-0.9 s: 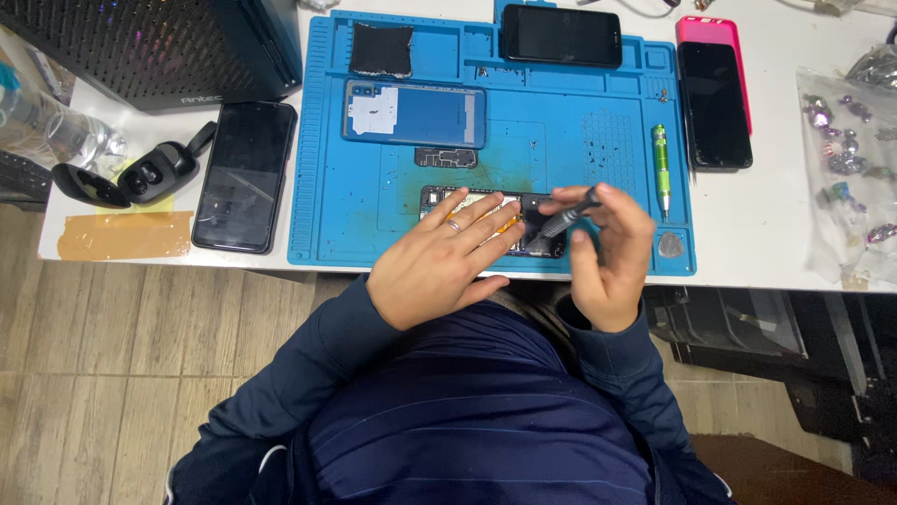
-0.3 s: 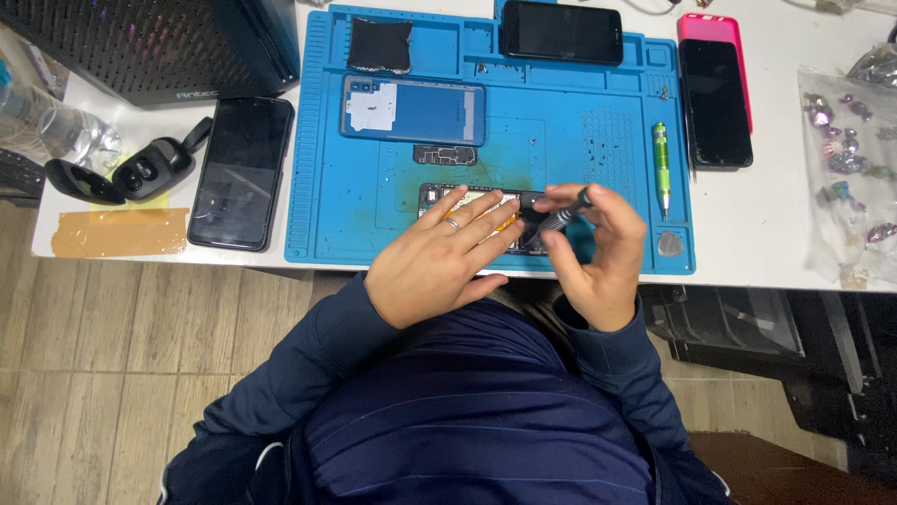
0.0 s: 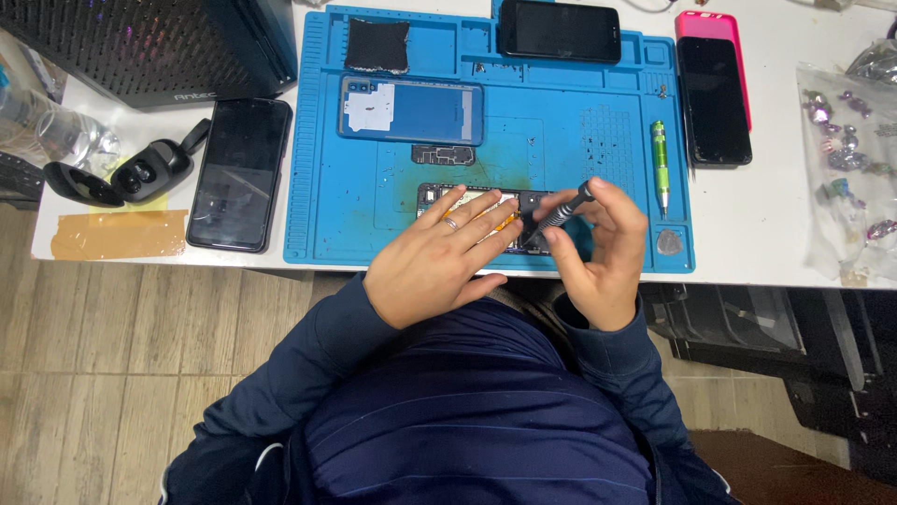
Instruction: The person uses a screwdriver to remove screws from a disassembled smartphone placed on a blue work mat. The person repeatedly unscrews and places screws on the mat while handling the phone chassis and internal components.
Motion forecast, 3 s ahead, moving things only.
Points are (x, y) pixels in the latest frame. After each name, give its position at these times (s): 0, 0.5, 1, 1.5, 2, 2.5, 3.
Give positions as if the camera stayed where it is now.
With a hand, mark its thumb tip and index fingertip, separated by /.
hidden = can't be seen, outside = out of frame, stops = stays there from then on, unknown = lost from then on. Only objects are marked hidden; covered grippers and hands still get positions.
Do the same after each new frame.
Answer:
gray metal precision screwdriver: (559, 216) (588, 252) (547, 320) (545, 317) (545, 315) (556, 316) (568, 319)
left hand: (506, 280)/(520, 226) (506, 279)/(517, 221) (509, 280)/(512, 218) (508, 278)/(511, 219) (508, 279)/(513, 218) (507, 254)/(520, 191) (502, 256)/(529, 169)
right hand: (551, 228)/(594, 182) (560, 253)/(647, 234) (544, 352)/(533, 327) (541, 333)/(532, 326) (541, 333)/(533, 326) (546, 325)/(543, 323) (550, 313)/(554, 320)

